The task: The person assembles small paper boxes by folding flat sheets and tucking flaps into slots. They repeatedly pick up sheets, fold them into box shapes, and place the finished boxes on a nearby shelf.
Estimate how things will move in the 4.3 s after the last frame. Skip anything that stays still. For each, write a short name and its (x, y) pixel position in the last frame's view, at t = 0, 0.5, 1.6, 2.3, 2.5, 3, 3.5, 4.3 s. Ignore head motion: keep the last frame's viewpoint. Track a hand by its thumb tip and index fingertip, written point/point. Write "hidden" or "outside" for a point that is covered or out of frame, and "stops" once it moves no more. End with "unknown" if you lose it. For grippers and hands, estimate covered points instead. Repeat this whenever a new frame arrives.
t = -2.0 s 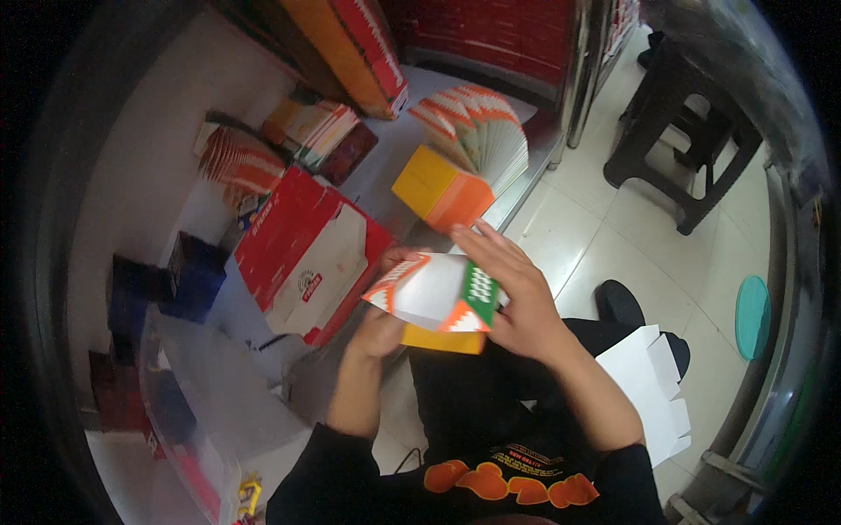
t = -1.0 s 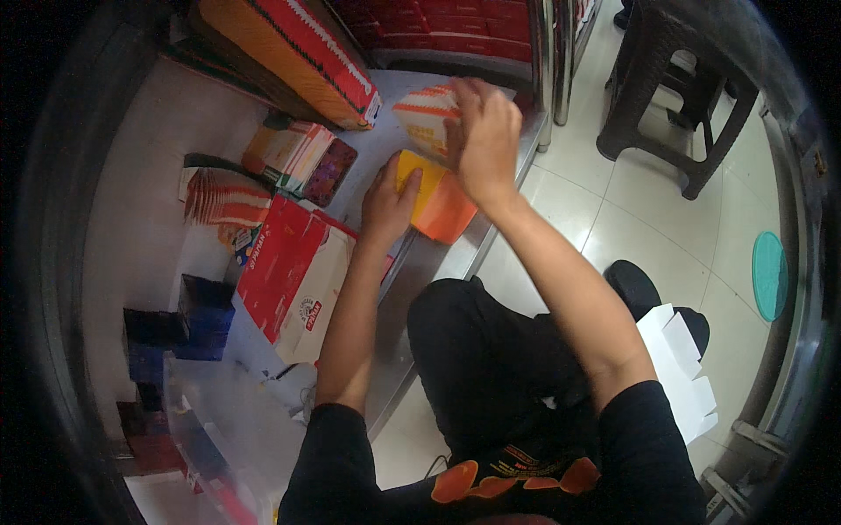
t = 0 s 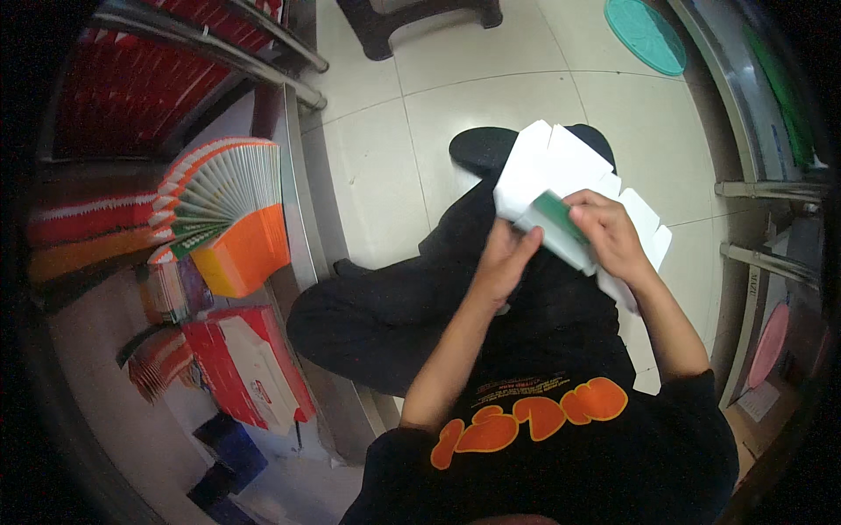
orange, green and white paper box: (572, 234) (553, 240) (401, 214) (380, 41) outside (437, 112) (413, 134) (516, 250)
left hand: (542, 226)/(520, 195) (532, 225)/(523, 200) (448, 164)/(441, 168) (560, 195)/(533, 195) (526, 129)/(441, 62) (476, 115)/(467, 109) (474, 132)/(444, 117) (429, 117)/(402, 51)
right hand: (570, 225)/(560, 213) (548, 244)/(545, 220) (495, 178)/(485, 170) (571, 44)/(532, 40) (533, 79)/(512, 46) (533, 89)/(514, 79) (490, 147)/(492, 83) (492, 118)/(506, 106)

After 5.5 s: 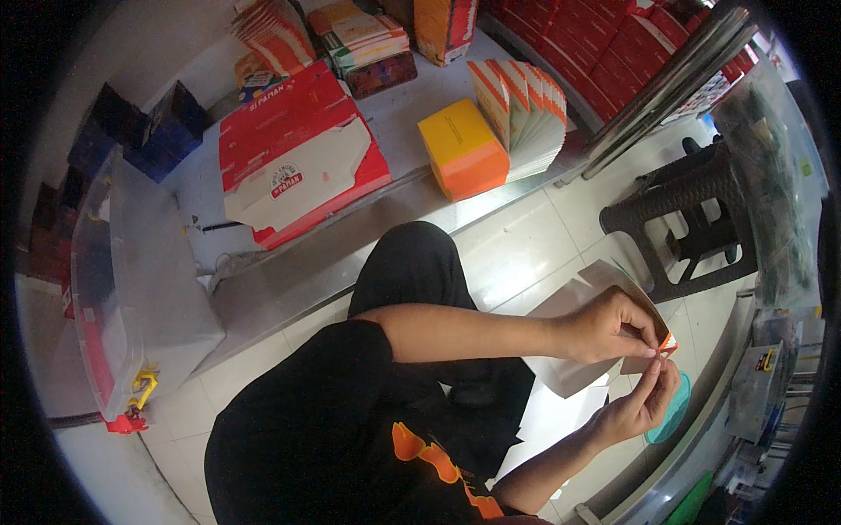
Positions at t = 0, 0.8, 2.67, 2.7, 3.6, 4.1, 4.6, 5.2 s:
orange, green and white paper box: (598, 328) (624, 350) (663, 337) (661, 341) (646, 278) (652, 285) (647, 299) (654, 282)
left hand: (649, 358)/(650, 354) (651, 296)/(654, 297) (599, 383)/(658, 293) (593, 387)/(659, 291) (613, 335)/(643, 240) (630, 324)/(640, 239) (630, 319)/(633, 255) (639, 312)/(640, 232)
right hand: (658, 366)/(654, 359) (656, 360)/(662, 336) (677, 377)/(691, 361) (677, 380)/(692, 362) (616, 367)/(620, 355) (626, 343)/(636, 342) (622, 345)/(630, 336) (643, 350)/(660, 334)

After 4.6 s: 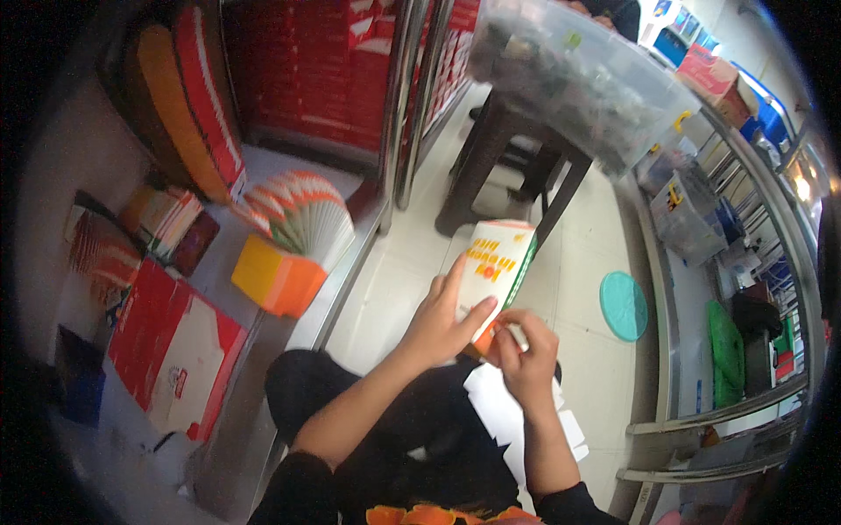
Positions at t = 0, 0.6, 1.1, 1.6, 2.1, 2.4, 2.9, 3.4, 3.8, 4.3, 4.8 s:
orange, green and white paper box: (494, 278) (486, 263) (455, 301) (462, 296) (450, 331) (461, 330) (460, 330) (452, 225) (487, 287) (470, 321) (334, 389)
left hand: (492, 305)/(459, 254) (486, 300)/(447, 235) (495, 328)/(499, 292) (485, 293)/(486, 290) (482, 297)/(484, 278) (482, 296)/(484, 280) (479, 302)/(482, 289) (412, 261)/(426, 250) (371, 238)/(413, 233) (461, 298)/(464, 270) (330, 377)/(314, 344)
right hand: (502, 329)/(502, 318) (521, 320)/(530, 293) (520, 313)/(537, 302) (517, 308)/(523, 289) (490, 310)/(493, 288) (505, 299)/(497, 286) (493, 306)/(489, 293) (439, 329)/(451, 289) (538, 289)/(514, 269) (495, 312)/(505, 285) (362, 382)/(339, 335)

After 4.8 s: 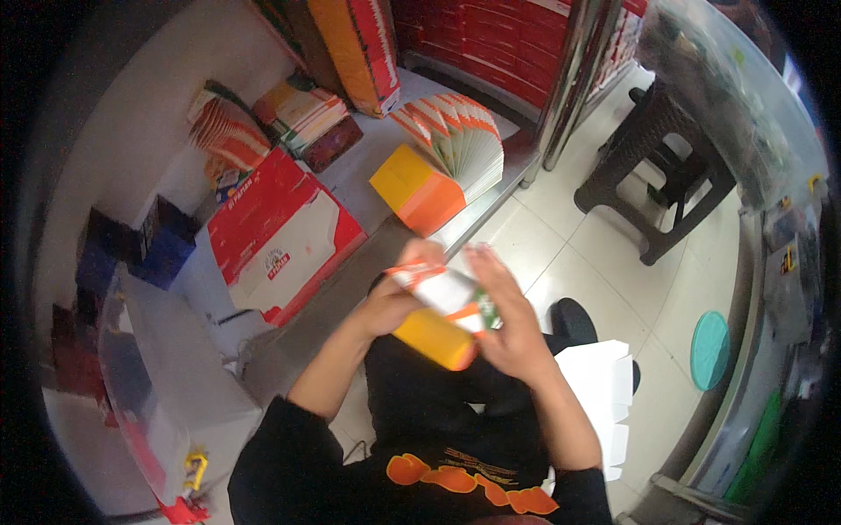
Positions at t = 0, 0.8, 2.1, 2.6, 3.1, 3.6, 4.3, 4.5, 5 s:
orange, green and white paper box: (443, 312) (370, 167) (443, 168) hidden hidden hidden hidden hidden hidden
stack of flat white box sheets: (591, 400) (591, 400) (591, 400) (591, 400) (585, 411) (573, 424) (590, 396) (609, 417) (589, 393)
fanned stack of nested paper boxes: (438, 163) (438, 163) (445, 182) (442, 164) stops
left hand: (444, 299)/(440, 262) (370, 169)/(357, 138) (433, 199)/(410, 149) (430, 189)/(419, 142) (434, 178)/(418, 117) (562, 426)/(568, 396) (557, 341)/(567, 332) (531, 399)/(557, 369) (580, 400)/(581, 357)
right hand: (471, 314)/(469, 261) (393, 171)/(390, 129) (474, 139)/(488, 124) (615, 274)/(633, 255) (599, 412)/(624, 410) (596, 416)/(614, 413) (590, 457)/(613, 427) (637, 446)/(629, 422) (595, 377)/(611, 369)

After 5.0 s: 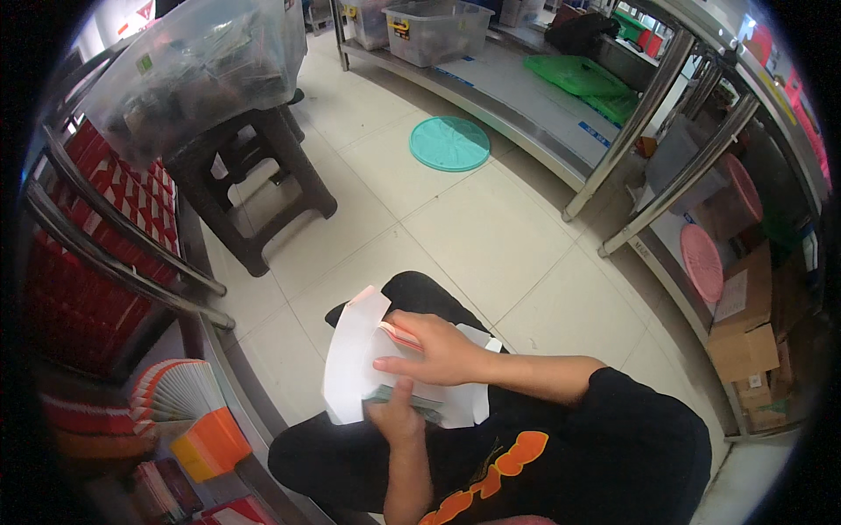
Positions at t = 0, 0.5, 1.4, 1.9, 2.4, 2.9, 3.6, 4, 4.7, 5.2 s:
orange, green and white paper box: hidden hidden (390, 390) (389, 380) (376, 398) (282, 366) (256, 356) (272, 368) (259, 229) (243, 319)
stack of flat white box sheets: (401, 367) (412, 363) (393, 392) (392, 381) (397, 413) (381, 416) stops
left hand: (406, 378)/(373, 353) (390, 412)/(368, 381) (337, 420)/(327, 421) (340, 414)/(333, 413) (342, 451)/(323, 442) (257, 361)/(230, 377) (236, 350)/(242, 349) (248, 361)/(261, 364) (309, 322)/(292, 297) (235, 320)/(237, 306)
right hand: (383, 361)/(387, 331) (405, 335)/(399, 330) (409, 445)/(375, 430) (406, 424)/(384, 416) (383, 412)/(371, 406) (337, 340)/(320, 338) (277, 345)/(268, 349) (293, 354)/(287, 354) (300, 267)/(301, 228) (303, 323)/(292, 318)

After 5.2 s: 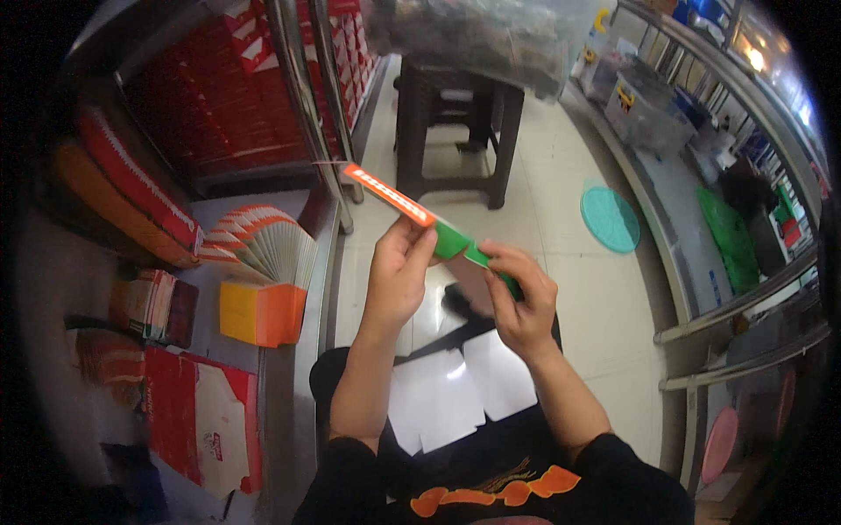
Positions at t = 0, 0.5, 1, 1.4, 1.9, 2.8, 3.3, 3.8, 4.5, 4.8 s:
orange, green and white paper box: (440, 236) (399, 269) (411, 262) (426, 207) (488, 338) (445, 266) (455, 289) (350, 246) (422, 302) (413, 327)
left hand: (432, 231)/(439, 223) (469, 268)/(455, 245) (478, 263)/(466, 242) (475, 254)/(470, 231) (471, 254)/(474, 223) (458, 233)/(458, 234) (471, 250)/(471, 244) (316, 277)/(324, 265) (392, 323)/(386, 319) (404, 324)/(387, 326)
right hand: (490, 276)/(490, 266) (490, 266)/(487, 244) (510, 259)/(503, 249) (473, 279)/(487, 232) (492, 267)/(506, 291) (497, 260)/(494, 246) (499, 258)/(495, 247) (390, 281)/(395, 229) (415, 313)/(413, 304) (408, 321)/(402, 318)

